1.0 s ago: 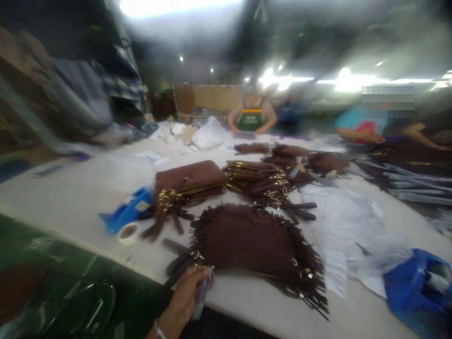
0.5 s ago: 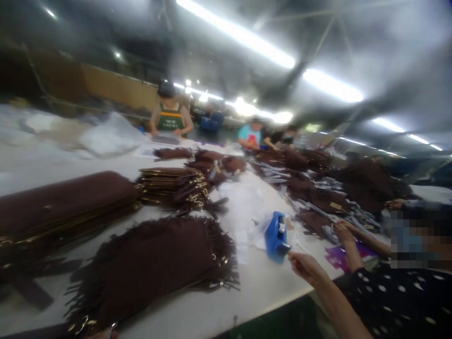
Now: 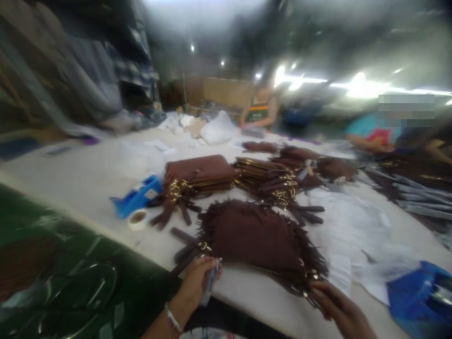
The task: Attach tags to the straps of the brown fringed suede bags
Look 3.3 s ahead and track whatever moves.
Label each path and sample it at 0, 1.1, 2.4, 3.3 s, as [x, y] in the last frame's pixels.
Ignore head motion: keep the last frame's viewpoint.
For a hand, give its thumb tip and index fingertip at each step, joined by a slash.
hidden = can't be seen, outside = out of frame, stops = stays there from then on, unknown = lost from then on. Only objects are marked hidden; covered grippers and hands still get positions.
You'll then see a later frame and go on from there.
right hand: [318, 297]/[314, 294] [225, 262]/[216, 264] [225, 268]/[222, 261] [222, 267]/[220, 271]

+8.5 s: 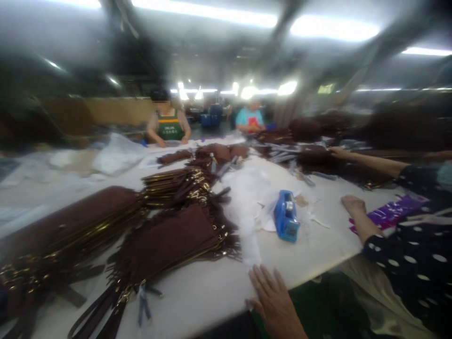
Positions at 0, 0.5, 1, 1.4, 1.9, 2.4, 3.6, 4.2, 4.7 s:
brown fringed suede bag: [173, 240] [173, 240] [173, 240] [173, 240] [173, 240] [173, 240] [173, 240] [173, 240] [160, 244]
long translucent plastic sleeve: [251, 250] [254, 256] [253, 258] [257, 253] [235, 267] outside outside outside outside
right hand: [256, 293]/[252, 271] [270, 303]/[259, 290] [268, 281]/[267, 286] [266, 254]/[272, 265] [248, 251]/[251, 264] [183, 278]/[191, 287] outside [104, 329]/[113, 320] [89, 331]/outside

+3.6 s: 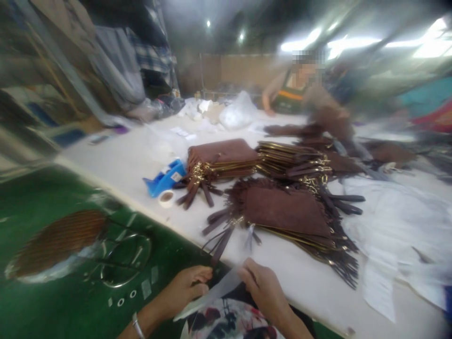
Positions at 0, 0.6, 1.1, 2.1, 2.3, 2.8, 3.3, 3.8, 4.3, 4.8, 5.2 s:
long translucent plastic sleeve: [215, 290] [209, 250] [219, 252] [206, 274] [208, 273] [217, 278] [215, 263] [223, 256] [227, 254] [229, 250] [224, 243]
left hand: [210, 289]/[213, 280] [201, 253]/[203, 262] [206, 255]/[215, 256] [202, 274]/[204, 285] [202, 273]/[207, 282] [219, 265]/[223, 267] [215, 259]/[215, 269] [229, 244]/[231, 250] [240, 230]/[240, 238] [242, 231]/[239, 236] [241, 223]/[238, 228]
right hand: [239, 268]/[245, 282] [234, 235]/[233, 233] [235, 232]/[231, 239] [228, 245]/[231, 253] [227, 246]/[229, 252] [230, 248]/[232, 255] [241, 232]/[237, 236] [238, 233]/[237, 240] [245, 240]/[239, 240] [248, 231]/[245, 234] [250, 222]/[248, 226]

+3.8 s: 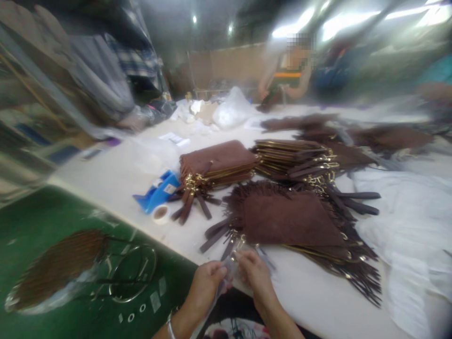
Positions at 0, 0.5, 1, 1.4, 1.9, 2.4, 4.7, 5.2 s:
long translucent plastic sleeve: [222, 282] [227, 279] [229, 275] [222, 266] [228, 274] [231, 282] hidden hidden
left hand: [228, 267]/[231, 273] [240, 248]/[241, 256] [241, 251]/[240, 255] [240, 240]/[238, 245] [244, 238]/[242, 242] [248, 248]/[244, 251] unknown
right hand: [237, 253]/[238, 260] [246, 261]/[239, 260] [249, 248]/[246, 253] [250, 238]/[248, 243] [250, 235]/[249, 239] [244, 257]/[246, 261] unknown

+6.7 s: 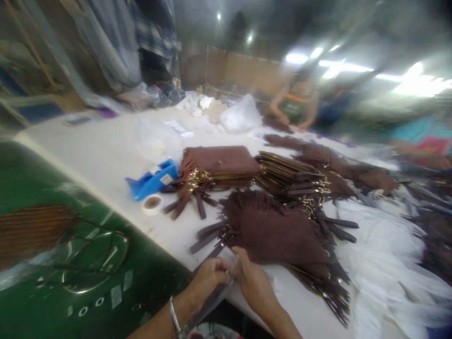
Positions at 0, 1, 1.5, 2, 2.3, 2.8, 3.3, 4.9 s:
brown fringed suede bag: [275, 235] [276, 236] [275, 235] [272, 236] [274, 236] [271, 234] [270, 235] [265, 239]
long translucent plastic sleeve: [213, 297] [223, 303] [221, 305] [212, 298] [219, 304] [225, 310] [224, 300] [273, 281]
left hand: [229, 278]/[233, 273] [236, 269]/[236, 275] [234, 269]/[233, 277] [238, 276]/[238, 283] [237, 277]/[239, 283] [241, 279]/[243, 282] [242, 281]/[243, 279] [256, 270]/[251, 279]
right hand: [238, 270]/[231, 254] [237, 270]/[236, 260] [238, 271]/[236, 262] [242, 271]/[237, 261] [270, 278]/[264, 263] [255, 291]/[247, 285] [241, 292]/[235, 280] [303, 269]/[294, 273]

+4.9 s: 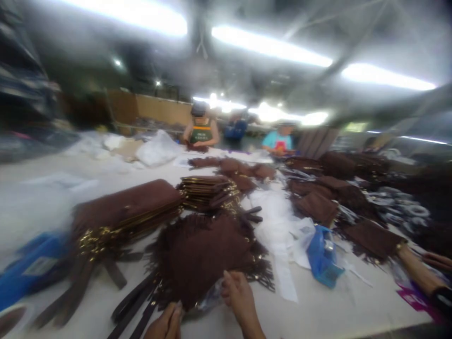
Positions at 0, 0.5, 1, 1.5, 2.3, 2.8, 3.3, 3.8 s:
brown fringed suede bag: [206, 259] [228, 248] [343, 217] stops
brown fringed suede bag: hidden [197, 236] [215, 247] [212, 244] hidden hidden [211, 261] [211, 261]
long translucent plastic sleeve: [208, 301] [259, 240] [296, 195] [296, 195] hidden hidden hidden hidden
right hand: [225, 269]/[225, 277] [255, 249]/[249, 249] [279, 211]/[271, 210] [209, 268]/[206, 270] unknown

